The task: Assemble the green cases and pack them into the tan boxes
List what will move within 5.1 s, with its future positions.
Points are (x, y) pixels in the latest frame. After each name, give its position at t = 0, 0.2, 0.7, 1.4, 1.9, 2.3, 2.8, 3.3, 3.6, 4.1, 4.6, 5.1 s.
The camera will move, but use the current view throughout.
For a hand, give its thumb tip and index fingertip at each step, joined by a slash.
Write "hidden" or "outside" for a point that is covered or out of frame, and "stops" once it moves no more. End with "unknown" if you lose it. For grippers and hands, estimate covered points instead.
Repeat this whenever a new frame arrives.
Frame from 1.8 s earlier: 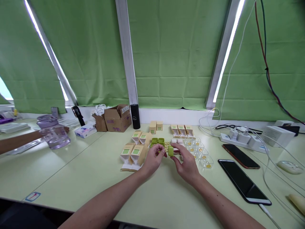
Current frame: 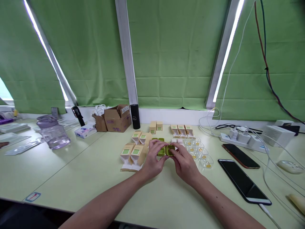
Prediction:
green case lid: (170, 151) (170, 151) (170, 151) (170, 150) (172, 147) (172, 148) (171, 152) (166, 145) (163, 144) (163, 144) (162, 144) (164, 146)
small gold ring handle: hidden hidden hidden hidden (166, 148) (167, 151) (168, 151) (161, 146) stops
white cube insert: hidden hidden hidden hidden hidden hidden hidden (185, 156) (183, 155) (182, 155) (177, 150) (176, 148)
left hand: (169, 155)/(170, 146) (168, 155)/(170, 145) (169, 155)/(170, 146) (169, 155)/(169, 144) (164, 154)/(167, 143) (166, 156)/(169, 143) (169, 157)/(172, 147) (169, 152)/(165, 140) (167, 150)/(162, 140) stops
right hand: (174, 155)/(167, 150) (174, 155)/(167, 150) (174, 155)/(167, 152) (174, 155)/(168, 150) (175, 152)/(172, 150) (176, 146)/(176, 151) (176, 148)/(175, 155) (186, 142)/(185, 147) (185, 154)/(183, 151) (187, 158)/(185, 154) (178, 152)/(178, 149) (178, 148)/(177, 146)

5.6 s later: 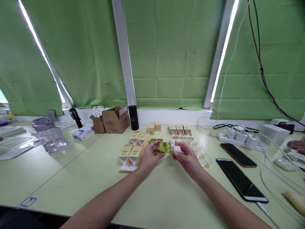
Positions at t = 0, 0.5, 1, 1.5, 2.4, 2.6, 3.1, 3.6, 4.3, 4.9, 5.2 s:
green case lid: (163, 148) (164, 148) (165, 151) (166, 153) (168, 152) (168, 150) (166, 148) (166, 149) stops
white cube insert: (177, 150) (174, 149) (172, 151) (172, 152) (172, 152) (172, 152) (169, 151) (169, 154) stops
left hand: (167, 154)/(162, 143) (166, 155)/(162, 143) (165, 157)/(166, 146) (168, 159)/(167, 147) (169, 157)/(169, 146) (167, 156)/(169, 143) (167, 154)/(167, 142) (167, 151)/(169, 144) (169, 152)/(170, 145) (170, 150)/(168, 147) (170, 151)/(167, 147)
right hand: (174, 152)/(176, 146) (174, 151)/(173, 145) (172, 149)/(170, 151) (171, 150)/(170, 153) (171, 150)/(168, 148) (171, 149)/(169, 148) (169, 153)/(168, 151) (169, 158)/(167, 148) (171, 156)/(167, 149) stops

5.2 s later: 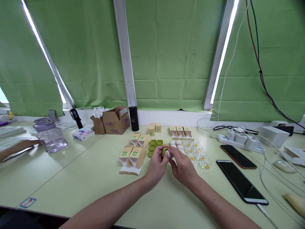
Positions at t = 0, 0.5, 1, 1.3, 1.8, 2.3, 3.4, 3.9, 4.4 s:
green case lid: (164, 151) (166, 151) (164, 153) (165, 153) (164, 153) (164, 152) (170, 149) (171, 152) (167, 149)
small gold ring handle: hidden hidden hidden hidden hidden hidden (165, 147) (169, 153) (162, 150)
white cube insert: (168, 154) (170, 154) (168, 155) (168, 155) (167, 154) hidden (174, 151) hidden hidden
left hand: (170, 152)/(167, 148) (169, 152)/(169, 146) (172, 154)/(170, 147) (171, 153)/(170, 147) (171, 153)/(170, 147) (170, 153)/(169, 146) (162, 149)/(163, 144) (166, 158)/(173, 146) (168, 153)/(167, 144)
right hand: (172, 158)/(166, 150) (170, 158)/(167, 149) (172, 159)/(166, 150) (171, 158)/(166, 150) (171, 158)/(165, 148) (171, 157)/(165, 148) (174, 150)/(173, 146) (176, 147)/(172, 152) (176, 147)/(172, 155)

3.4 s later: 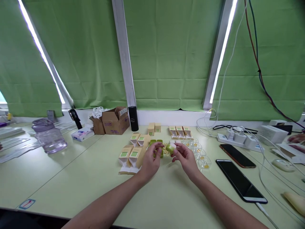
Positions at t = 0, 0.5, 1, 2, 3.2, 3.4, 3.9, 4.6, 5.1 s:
green case lid: (169, 149) (170, 152) (167, 148) (158, 143) (155, 142) (154, 141) (156, 143) (159, 144) (162, 146)
small gold ring handle: (165, 147) (169, 153) (161, 150) hidden hidden hidden hidden hidden hidden
white cube insert: (173, 151) hidden hidden (163, 144) (160, 142) (159, 141) (160, 143) (161, 146) hidden
clear plastic case: (204, 163) (204, 163) (204, 163) (204, 163) (170, 155) (170, 147) (172, 148) (168, 151) (167, 152)
left hand: (162, 149)/(163, 144) (166, 157)/(172, 146) (167, 153)/(166, 144) (160, 143)/(163, 147) (157, 142)/(159, 146) (156, 142)/(158, 145) (157, 142)/(159, 146) (160, 145)/(160, 145) (164, 148)/(163, 145)
right hand: (173, 149)/(173, 146) (175, 147)/(171, 152) (176, 147)/(172, 155) (211, 164)/(208, 164) (170, 158)/(171, 151) (173, 148)/(175, 144) (175, 149)/(175, 146) (168, 155)/(172, 147) (169, 153)/(172, 147)

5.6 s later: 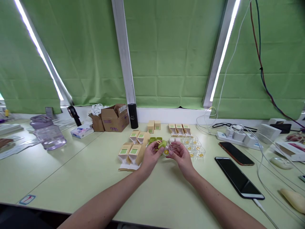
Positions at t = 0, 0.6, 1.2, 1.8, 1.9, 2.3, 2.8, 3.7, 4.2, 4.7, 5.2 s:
green case lid: (163, 144) (164, 147) (164, 149) (167, 147) (168, 147) (169, 146) (171, 145) (168, 149) (168, 150) (168, 156) (168, 159)
small gold ring handle: (160, 145) (162, 146) (164, 144) hidden hidden hidden hidden hidden hidden (168, 155) (168, 157)
clear plastic case: (167, 150) (167, 152) (165, 153) (167, 151) (168, 151) (169, 149) (172, 148) (170, 149) (171, 151) (168, 161) (168, 163)
left hand: (165, 147)/(163, 142) (167, 151)/(164, 145) (168, 153)/(165, 145) (170, 152)/(166, 143) (170, 152)/(166, 144) (170, 151)/(165, 143) (168, 153)/(166, 144) (172, 155)/(166, 142) (170, 156)/(167, 145) (170, 165)/(172, 154) (171, 163)/(171, 151)
right hand: (169, 151)/(172, 144) (166, 155)/(168, 146) (165, 155)/(167, 145) (169, 151)/(171, 144) (170, 151)/(171, 144) (172, 149)/(171, 144) (176, 147)/(175, 143) (170, 153)/(175, 141) (168, 156)/(174, 141) (178, 145)/(179, 141) (177, 144)/(179, 143)

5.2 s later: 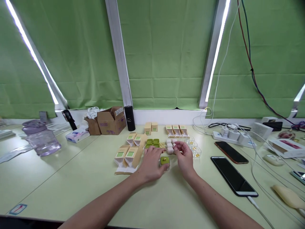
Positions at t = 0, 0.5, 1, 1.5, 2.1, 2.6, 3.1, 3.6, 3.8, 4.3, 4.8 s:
tan paper box: (169, 130) (169, 130) (169, 129) (166, 127) (163, 125) (166, 133) (172, 138) (165, 149) (162, 151) (164, 153) (154, 139)
left hand: (168, 164)/(168, 152) (166, 139)/(168, 134) (172, 136)/(170, 133) unknown
right hand: (174, 146)/(175, 144) (173, 146)/(173, 144) (174, 145)/(174, 143) (174, 146)/(174, 143) (173, 145)/(174, 142) (168, 141)/(168, 139) (170, 144)/(171, 140) (172, 150)/(173, 137) (173, 149)/(173, 140) (172, 150)/(171, 142) (172, 150)/(171, 142)

